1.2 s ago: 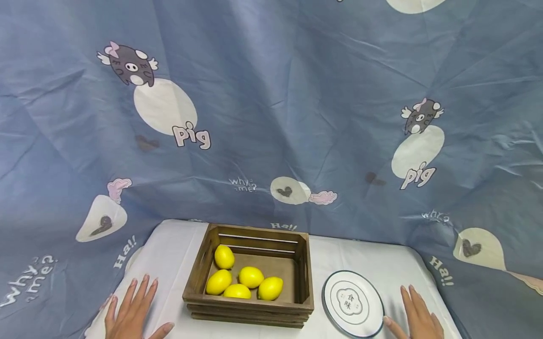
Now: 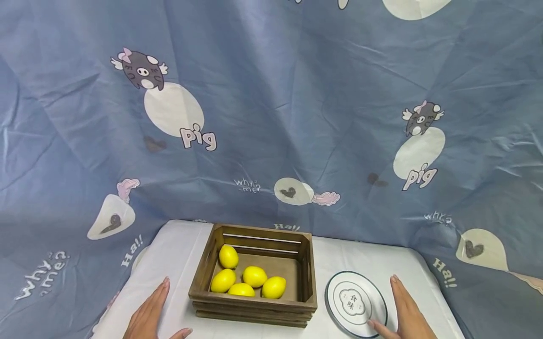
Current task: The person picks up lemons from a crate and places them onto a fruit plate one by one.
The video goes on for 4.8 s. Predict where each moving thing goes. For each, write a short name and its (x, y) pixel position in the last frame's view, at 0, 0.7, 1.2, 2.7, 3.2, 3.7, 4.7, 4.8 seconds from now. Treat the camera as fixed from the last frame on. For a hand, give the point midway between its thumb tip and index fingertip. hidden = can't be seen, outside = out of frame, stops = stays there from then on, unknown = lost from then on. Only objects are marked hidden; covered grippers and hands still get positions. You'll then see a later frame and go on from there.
left hand: (175, 306) (189, 301) (192, 307) (200, 293) (197, 292) stops
right hand: (374, 298) (363, 294) (350, 294) (271, 300) (271, 287) (272, 281) (259, 275) (259, 274)

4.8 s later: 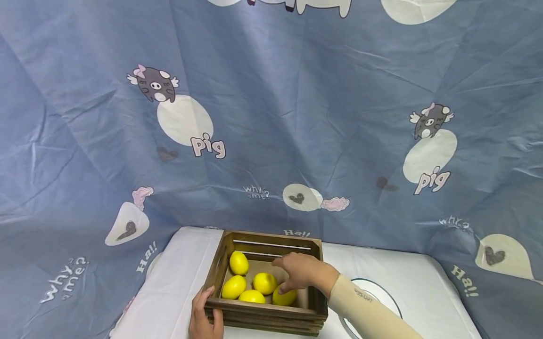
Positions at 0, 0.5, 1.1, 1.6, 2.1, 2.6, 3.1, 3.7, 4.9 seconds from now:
yellow lemon: (284, 295) (284, 295) (284, 295) (285, 298) (285, 299) (285, 298) (284, 295) (280, 290) (274, 281)
right hand: (269, 280) (270, 286) (274, 292) (279, 299) (278, 301) (278, 298) (275, 294) (269, 290) (263, 282)

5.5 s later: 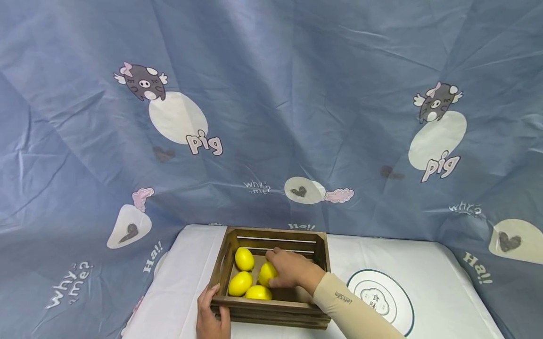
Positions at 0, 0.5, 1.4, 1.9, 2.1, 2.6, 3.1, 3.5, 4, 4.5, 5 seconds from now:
yellow lemon: (271, 271) (270, 263) (266, 266) (267, 268) (270, 270) (284, 274) (311, 277) (336, 274) (353, 275) (356, 281) (356, 285)
right hand: (263, 273) (263, 264) (256, 266) (257, 269) (260, 270) (274, 277) (300, 277) (324, 273) (342, 274) (346, 280) (346, 284)

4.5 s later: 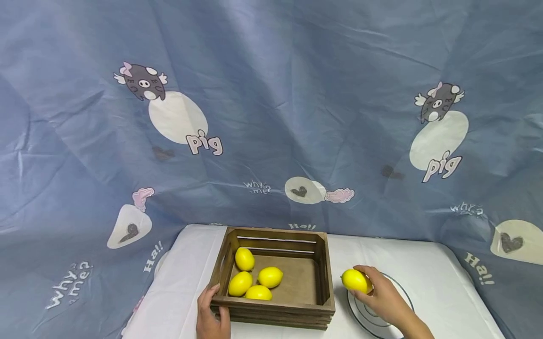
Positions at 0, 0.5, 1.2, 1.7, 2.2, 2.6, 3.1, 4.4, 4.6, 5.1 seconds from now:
yellow lemon: (356, 282) (356, 286) (355, 289) (358, 290) (360, 293) (360, 293) (360, 293) hidden hidden hidden
right hand: (346, 281) (347, 285) (346, 288) (349, 290) (352, 293) (351, 292) (350, 291) (322, 254) (309, 251) (276, 251)

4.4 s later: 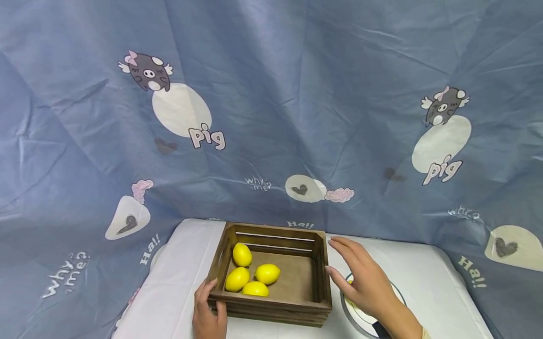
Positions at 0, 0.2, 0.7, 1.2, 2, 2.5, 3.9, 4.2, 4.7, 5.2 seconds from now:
yellow lemon: (267, 273) (267, 273) (267, 273) (267, 273) (267, 273) (267, 275) (272, 288) stops
right hand: (322, 252) (310, 249) (277, 248) (260, 251) (261, 265) (267, 279) (266, 288) (263, 286) (269, 285) (271, 284)

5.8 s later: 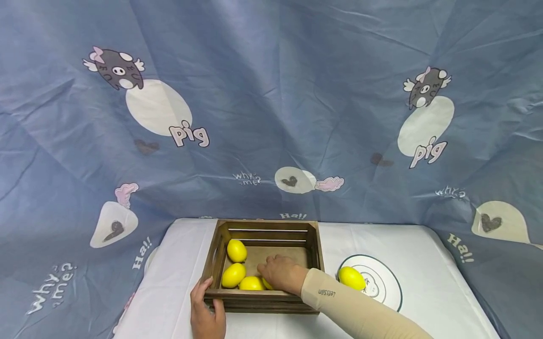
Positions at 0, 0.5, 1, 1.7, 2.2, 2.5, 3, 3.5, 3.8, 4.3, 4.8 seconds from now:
yellow lemon: (271, 282) (268, 280) (266, 277) (265, 271) (264, 256) (271, 254) (291, 253) (335, 240) (355, 238) (362, 247) (369, 262)
right hand: (262, 276) (261, 276) (259, 279) (257, 275) (256, 258) (262, 256) (281, 253) (321, 237) (342, 236) (351, 244) (361, 260)

